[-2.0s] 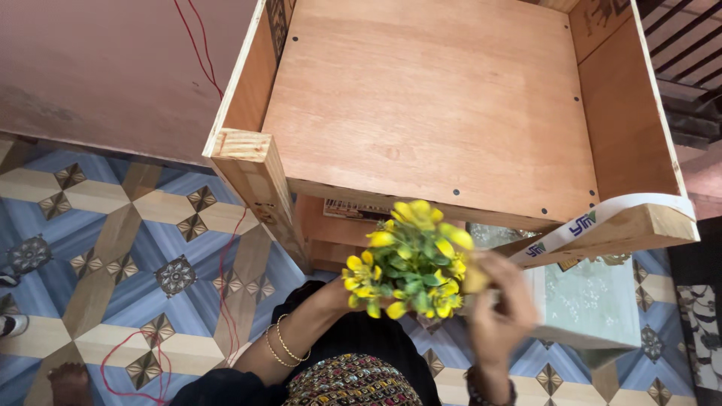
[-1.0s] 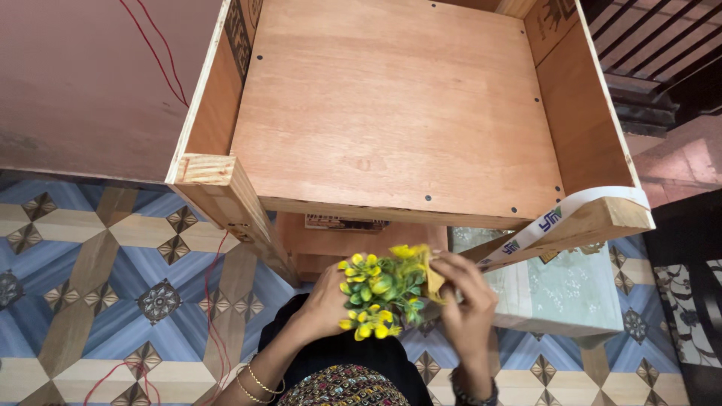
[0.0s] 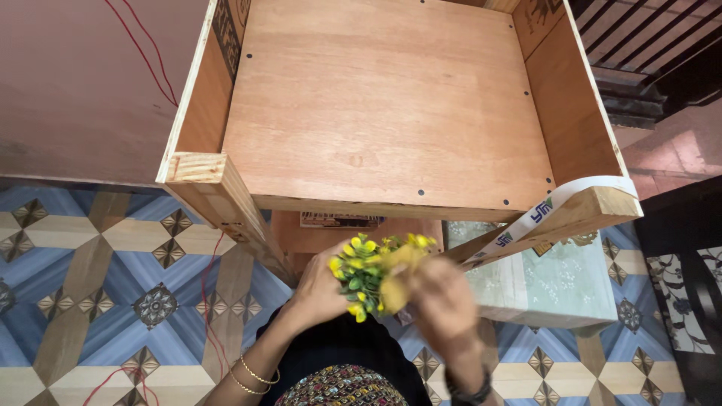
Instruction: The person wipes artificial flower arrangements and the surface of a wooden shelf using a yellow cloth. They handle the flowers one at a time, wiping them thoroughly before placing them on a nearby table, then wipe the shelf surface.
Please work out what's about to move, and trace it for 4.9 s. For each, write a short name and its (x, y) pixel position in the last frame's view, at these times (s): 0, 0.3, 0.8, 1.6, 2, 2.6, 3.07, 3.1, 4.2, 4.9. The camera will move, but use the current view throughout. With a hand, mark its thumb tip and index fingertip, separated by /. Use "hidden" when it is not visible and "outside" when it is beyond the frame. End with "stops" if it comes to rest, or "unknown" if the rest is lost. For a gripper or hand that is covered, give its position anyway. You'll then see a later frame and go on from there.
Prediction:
yellow artificial flower plant: (372, 274) (379, 258) (374, 248) (356, 246) (379, 241) (398, 243) (385, 233) (387, 235) (385, 271) (360, 267)
yellow cloth: (398, 279) (357, 307) (371, 296) (409, 290) (472, 275) (490, 273) (480, 277) (471, 283) (425, 275) (445, 275)
left hand: (368, 288)/(365, 257) (374, 293)/(373, 272) (367, 287)/(372, 262) (359, 273)/(365, 258) (377, 267)/(382, 243) (392, 284)/(396, 258) (385, 274)/(385, 248) (385, 276)/(385, 248) (384, 291)/(382, 255) (360, 291)/(359, 253)
right hand: (410, 287)/(404, 277) (378, 321)/(371, 307) (393, 318)/(386, 308) (421, 299)/(430, 290) (461, 290)/(462, 273) (460, 275)/(476, 264) (463, 285)/(472, 268) (448, 291)/(456, 275) (442, 289)/(432, 257) (459, 280)/(451, 256)

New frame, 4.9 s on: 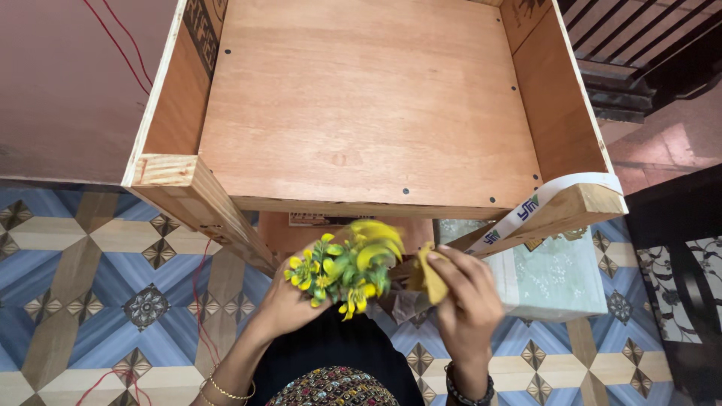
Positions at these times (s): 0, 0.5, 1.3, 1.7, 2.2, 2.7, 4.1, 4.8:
yellow artificial flower plant: (345, 267) (356, 262) (362, 249) (361, 253) (361, 258) (351, 265) (374, 238) (356, 249)
yellow cloth: (430, 274) (439, 267) (387, 289) (388, 262) (388, 270) (402, 255) (369, 290) (404, 269)
left hand: (346, 291)/(344, 253) (350, 283)/(348, 252) (354, 283)/(355, 257) (359, 290)/(363, 264) (361, 291)/(360, 256) (354, 298)/(351, 256) (352, 274)/(349, 238) (355, 289)/(364, 259)
right hand: (444, 279)/(435, 255) (438, 265)/(439, 248) (402, 283)/(390, 265) (405, 277)/(403, 260) (399, 278)/(399, 261) (410, 271)/(402, 256) (386, 298)/(380, 276) (428, 284)/(410, 253)

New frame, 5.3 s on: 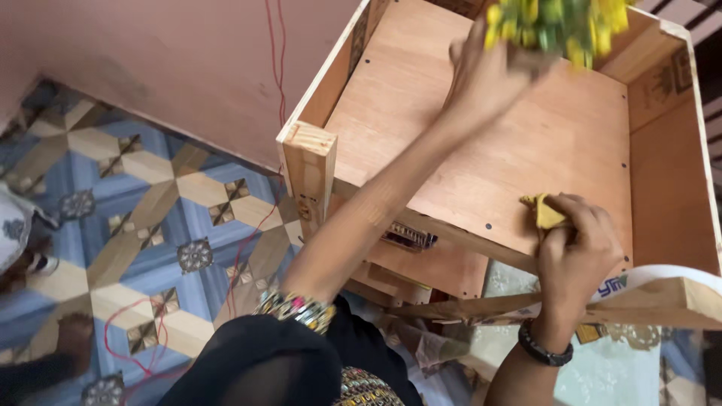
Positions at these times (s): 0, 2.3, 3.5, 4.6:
yellow cloth: (546, 211) (509, 279) (637, 381) (418, 274)
gold trophy with black base: (616, 335) (616, 335) (608, 359) (383, 332)
right hand: (574, 223)/(556, 201) (517, 283)/(521, 278) (639, 375)/(646, 372) (425, 305)/(421, 275)

